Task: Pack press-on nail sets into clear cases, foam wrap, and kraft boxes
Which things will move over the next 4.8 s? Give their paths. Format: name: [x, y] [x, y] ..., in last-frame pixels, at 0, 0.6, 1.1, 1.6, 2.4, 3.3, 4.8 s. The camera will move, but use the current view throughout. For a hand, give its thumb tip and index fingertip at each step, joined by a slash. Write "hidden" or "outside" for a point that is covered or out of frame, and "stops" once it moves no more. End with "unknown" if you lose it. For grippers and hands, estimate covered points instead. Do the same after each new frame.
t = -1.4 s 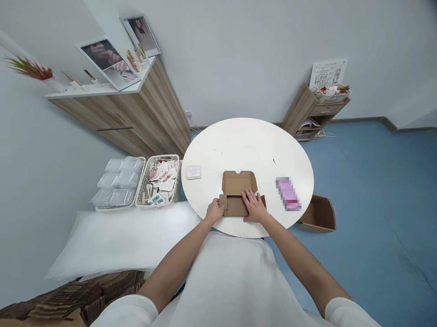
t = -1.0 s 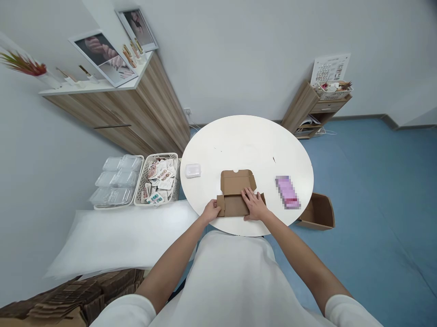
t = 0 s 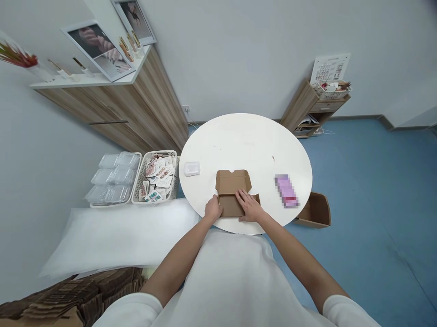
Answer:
kraft cardboard mailer box: [233, 195] [236, 193] [236, 192] [237, 191] [235, 190] [235, 189] [246, 180]
left hand: [219, 207]/[219, 202] [230, 221]/[230, 192] [231, 218]/[230, 191] [231, 218]/[231, 191] [232, 217]/[231, 191] [229, 213]/[220, 195] [226, 202]/[224, 200]

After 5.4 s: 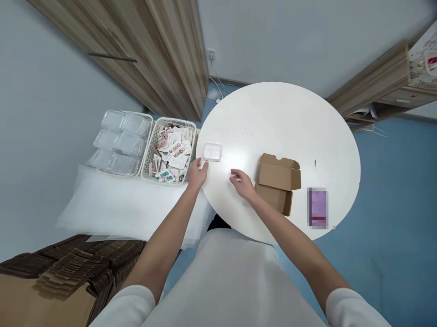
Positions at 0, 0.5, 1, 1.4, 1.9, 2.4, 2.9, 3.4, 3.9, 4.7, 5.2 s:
kraft cardboard mailer box: [277, 185] [277, 185] [277, 185] [277, 185] [277, 185] [277, 185] [277, 185] [276, 179] [276, 184] [268, 199] [270, 198]
foam-wrapped nail case: [212, 152] [213, 153] [248, 188] [279, 200] [276, 200] [276, 201] [281, 200] [281, 200] [281, 200] hidden hidden
left hand: [207, 163]/[201, 158] [209, 157]/[207, 149] [239, 191]/[236, 179] [269, 203]/[267, 191] [268, 205]/[265, 197] [267, 204]/[265, 199] [259, 177]/[254, 171] [259, 169]/[258, 165] [255, 179]/[258, 172] [259, 202]/[252, 191] [255, 204]/[249, 194]
right hand: [233, 177]/[231, 171] [221, 157]/[222, 153] [256, 192]/[256, 187] [281, 203]/[283, 199] [280, 202]/[275, 197] [278, 202]/[274, 197] [304, 183]/[301, 180] [301, 176]/[298, 172] [301, 193]/[298, 185] [291, 209]/[289, 200] [290, 211]/[289, 201]

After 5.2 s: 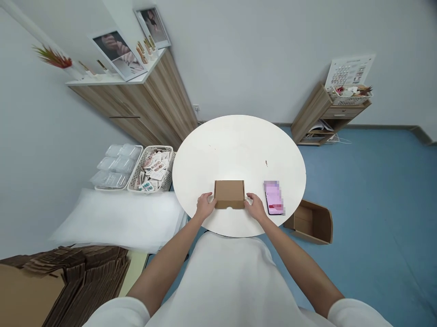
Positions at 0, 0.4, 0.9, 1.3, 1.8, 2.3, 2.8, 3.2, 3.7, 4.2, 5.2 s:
left hand: [215, 200]/[212, 194] [218, 201]/[217, 193] [221, 194]/[220, 189] [219, 195]/[217, 185] [215, 196]/[218, 187] [214, 186]/[216, 188] [218, 193]/[217, 189] [218, 195]/[217, 189] [213, 190]/[214, 195] [217, 191]/[218, 196] [222, 202]/[218, 197]
right hand: [245, 202]/[245, 195] [245, 203]/[246, 193] [250, 193]/[249, 197] [249, 189]/[251, 196] [249, 189]/[245, 185] [251, 184]/[247, 185] [249, 191]/[247, 188] [248, 193]/[247, 187] [253, 190]/[249, 193] [249, 190]/[247, 195] [249, 204]/[252, 195]

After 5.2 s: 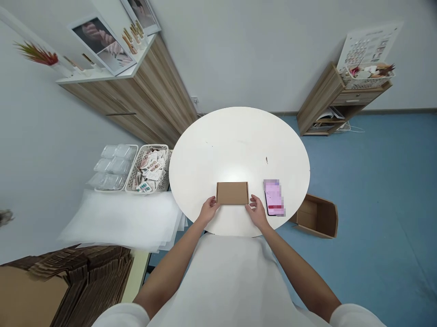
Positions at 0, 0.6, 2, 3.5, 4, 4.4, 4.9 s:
kraft cardboard mailer box: [232, 193] [232, 192] [366, 228] hidden hidden hidden hidden
left hand: [219, 203]/[215, 197] [220, 204]/[215, 196] [350, 232]/[343, 215] [186, 276]/[183, 261] [163, 243]/[161, 234] [131, 204]/[132, 200] [135, 191]/[138, 190]
right hand: [247, 205]/[251, 195] [246, 205]/[248, 195] [383, 255]/[383, 251] [213, 253]/[209, 246] [193, 217]/[191, 211] [152, 201]/[154, 199] [148, 189]/[149, 185]

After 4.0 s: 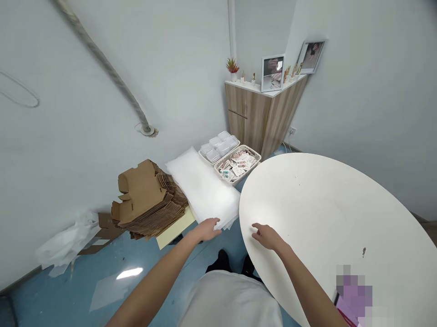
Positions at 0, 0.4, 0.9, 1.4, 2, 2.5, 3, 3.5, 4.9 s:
card of teal press-on nails: [226, 173] [226, 173] [225, 175] [225, 175] [237, 174] [264, 209] [313, 263] [317, 265] [266, 197]
left hand: [222, 232]/[220, 221] [218, 182]/[218, 179] [220, 173]/[221, 173] [220, 173]/[223, 172] [231, 172]/[233, 170] [262, 198]/[265, 199] [307, 252]/[303, 252] [308, 259]/[303, 257] [257, 198]/[265, 190]
right hand: [254, 234]/[252, 226] [234, 193]/[233, 192] [229, 178]/[230, 176] [229, 179]/[229, 175] [238, 177]/[243, 170] [272, 211]/[273, 209] [330, 261]/[324, 248] [318, 292]/[337, 272] [268, 205]/[274, 193]

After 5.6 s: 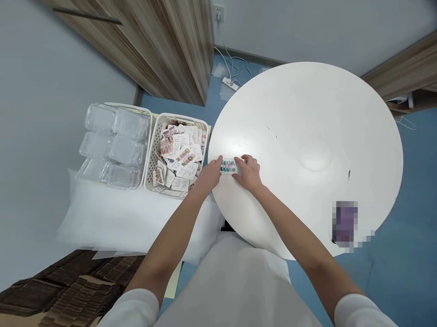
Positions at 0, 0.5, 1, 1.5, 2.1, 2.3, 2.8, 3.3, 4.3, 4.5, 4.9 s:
clear plastic case: [123, 175] [123, 175] [123, 175] [123, 175] [123, 175] [123, 175] [123, 175] [123, 175] [142, 193] [190, 207] [305, 260]
left hand: [220, 173]/[222, 157] [221, 178]/[218, 161] [222, 178]/[219, 161] [221, 178]/[218, 161] [225, 178]/[216, 162] [230, 189]/[224, 175] [208, 241]/[203, 227] [114, 213]/[108, 204] [126, 201]/[117, 190] [176, 211]/[174, 197] [298, 262]/[291, 239]
right hand: [233, 174]/[234, 159] [237, 179]/[241, 161] [235, 182]/[240, 162] [235, 182]/[240, 162] [239, 195]/[246, 173] [250, 206]/[250, 190] [235, 232]/[230, 221] [146, 209]/[142, 195] [146, 197]/[152, 186] [202, 216]/[207, 209] [333, 272]/[328, 260]

